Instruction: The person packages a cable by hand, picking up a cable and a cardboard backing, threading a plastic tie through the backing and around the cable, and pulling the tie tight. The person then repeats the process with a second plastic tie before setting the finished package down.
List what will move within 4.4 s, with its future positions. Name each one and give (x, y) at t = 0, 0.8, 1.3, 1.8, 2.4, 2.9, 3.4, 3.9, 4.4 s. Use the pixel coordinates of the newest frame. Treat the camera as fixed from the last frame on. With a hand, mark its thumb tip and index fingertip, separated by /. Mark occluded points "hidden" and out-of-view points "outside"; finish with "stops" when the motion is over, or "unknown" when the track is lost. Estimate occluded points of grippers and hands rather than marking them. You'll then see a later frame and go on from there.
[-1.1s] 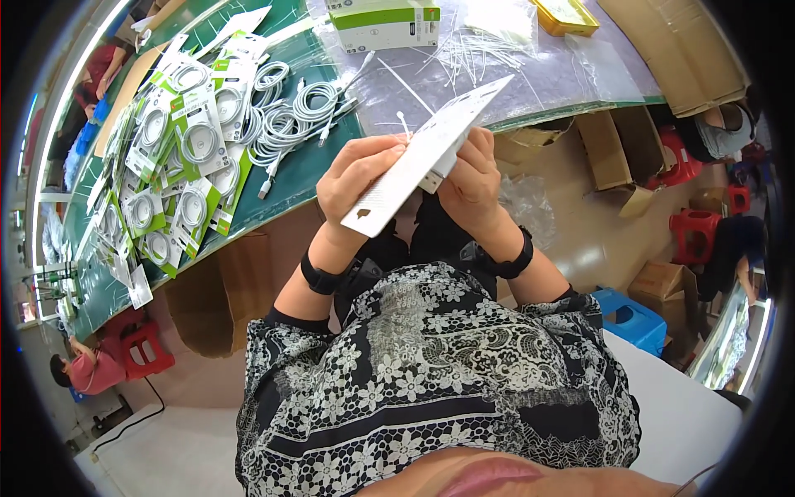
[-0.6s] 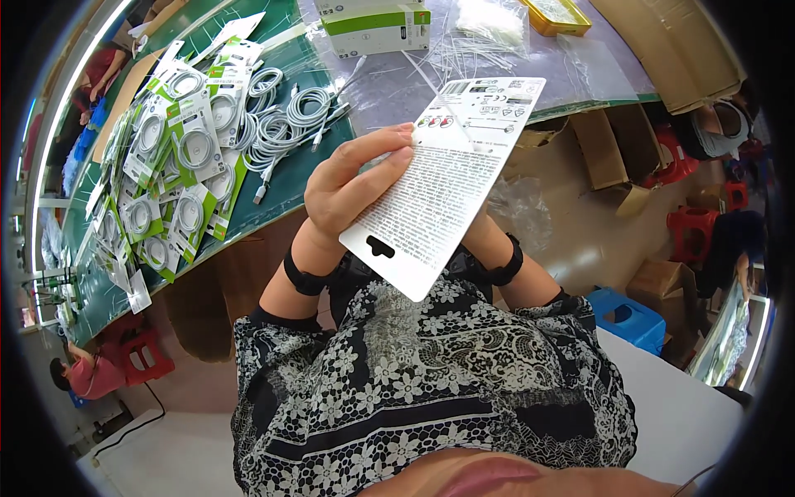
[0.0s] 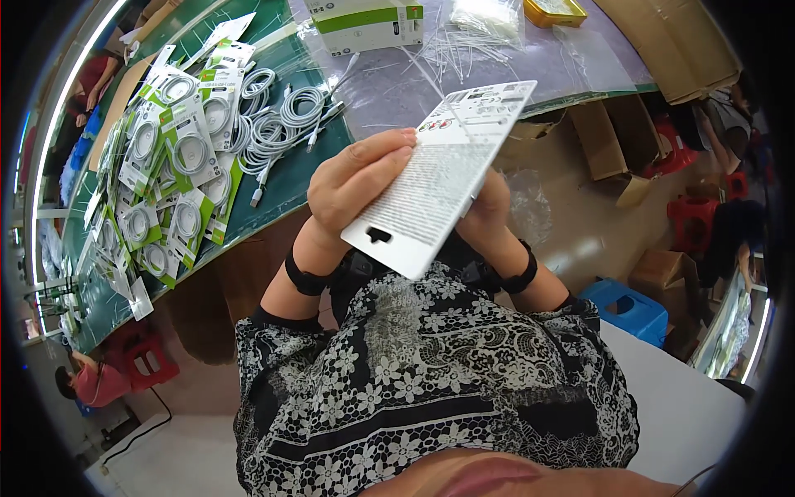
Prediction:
green and white backing card with coiled cable: (441, 178) (394, 138) (421, 172) (427, 179) (363, 112) (395, 132) (367, 95) (400, 119) (392, 109)
white plastic zip tie: hidden (417, 161) hidden hidden (380, 145) (405, 162) (375, 138) (400, 145) (390, 135)
left hand: (409, 174)/(407, 150) (387, 161)/(374, 144) (404, 185)/(392, 160) (400, 188)/(394, 164) (356, 148)/(359, 129) (376, 160)/(385, 144) (350, 139)/(359, 117) (379, 142)/(387, 128) (368, 128)/(372, 107)
right hand: (432, 184)/(436, 161) (437, 160)/(435, 148) (436, 175)/(439, 164) (437, 176)/(438, 168) (455, 126)/(456, 126) (410, 154)/(407, 115) (399, 188)/(391, 184) (416, 144)/(411, 123) (412, 137)/(407, 117)

